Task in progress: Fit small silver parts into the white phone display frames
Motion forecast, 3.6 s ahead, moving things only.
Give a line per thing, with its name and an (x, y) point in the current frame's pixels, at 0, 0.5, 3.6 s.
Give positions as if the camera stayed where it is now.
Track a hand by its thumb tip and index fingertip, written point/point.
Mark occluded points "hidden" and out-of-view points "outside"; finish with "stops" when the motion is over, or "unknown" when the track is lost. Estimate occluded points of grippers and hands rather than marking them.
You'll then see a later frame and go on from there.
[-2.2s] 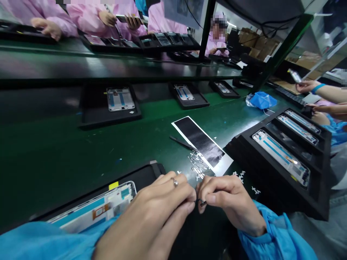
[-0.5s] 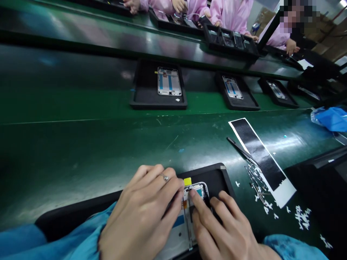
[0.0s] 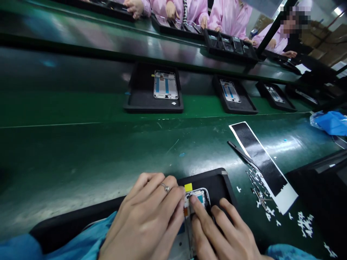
white phone display frame: (180, 235) (183, 232) (180, 224)
left hand: (182, 205)/(182, 207) (175, 199)/(185, 204) (173, 193)/(184, 201)
right hand: (210, 235)/(193, 227) (202, 230)/(193, 222) (204, 220)/(196, 216)

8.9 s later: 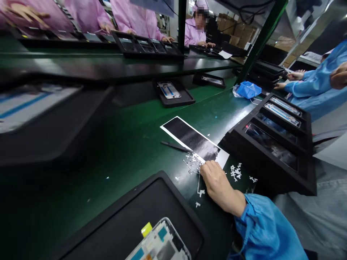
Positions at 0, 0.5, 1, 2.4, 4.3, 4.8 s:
white phone display frame: hidden hidden (139, 258) hidden outside outside
black foam tray: hidden hidden (165, 237) outside stops
right hand: (201, 173)/(202, 179) (206, 195)/(207, 198) (202, 193)/(204, 199) (206, 172)/(202, 174) (231, 182)/(226, 183) (200, 248)/(195, 238)

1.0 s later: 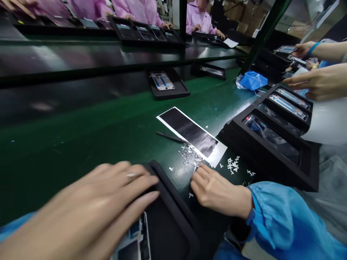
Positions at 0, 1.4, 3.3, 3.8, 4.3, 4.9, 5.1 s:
white phone display frame: (132, 242) hidden outside outside outside outside outside
black foam tray: (157, 224) outside stops
small silver part: hidden (198, 150) hidden hidden outside (93, 244) (94, 241)
left hand: (149, 198)/(156, 187) (198, 150)/(195, 158) unknown
right hand: (195, 185)/(198, 190) (199, 163)/(195, 165) (225, 174)/(220, 175) (186, 238)/(183, 228) outside outside outside

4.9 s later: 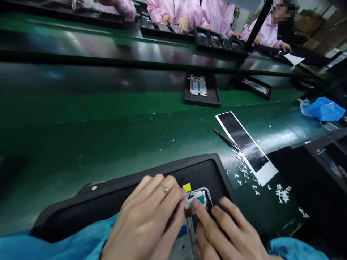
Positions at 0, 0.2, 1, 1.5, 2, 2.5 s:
white phone display frame: (182, 230) (184, 231) (185, 231) (188, 231) (191, 233) (182, 229)
left hand: (181, 197)/(183, 207) (179, 199)/(184, 203) (176, 189)/(189, 192) (175, 186)/(187, 199) (177, 205)/(191, 196) (170, 203)/(183, 203)
right hand: (209, 235)/(199, 233) (214, 234)/(199, 232) (205, 227)/(195, 226) (206, 226)/(196, 221) (210, 217)/(195, 217) (212, 226)/(193, 219)

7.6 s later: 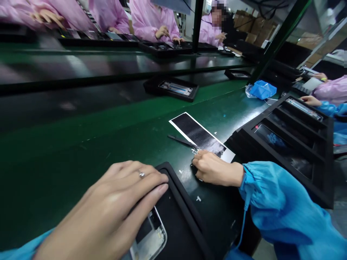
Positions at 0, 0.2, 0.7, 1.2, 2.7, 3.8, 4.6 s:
white phone display frame: hidden (148, 246) (148, 246) (148, 246) (148, 246) (109, 252) (112, 250)
small silver part: hidden (197, 175) (201, 174) (209, 196) hidden hidden hidden
right hand: (190, 174)/(196, 171) (196, 170)/(199, 174) (204, 176)/(203, 183) (210, 190)/(211, 203) (141, 230)/(136, 227) (130, 243)/(135, 242) (125, 240)/(130, 241)

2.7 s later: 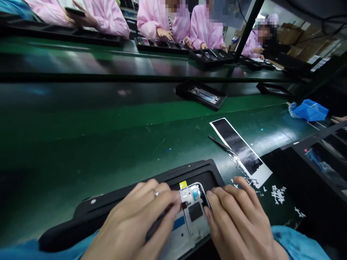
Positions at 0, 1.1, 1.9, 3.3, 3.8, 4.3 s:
white phone display frame: (179, 220) (178, 217) (178, 216) (177, 212) (178, 212) (182, 208)
left hand: (177, 199)/(180, 200) (171, 191)/(180, 191) (179, 200)/(183, 192) (172, 195)/(184, 187) (170, 192)/(184, 189) (168, 196)/(184, 186)
right hand: (211, 210)/(201, 206) (200, 217)/(192, 219) (197, 213)/(190, 216) (193, 205)/(187, 210) (195, 208)/(189, 212) (201, 205)/(189, 207)

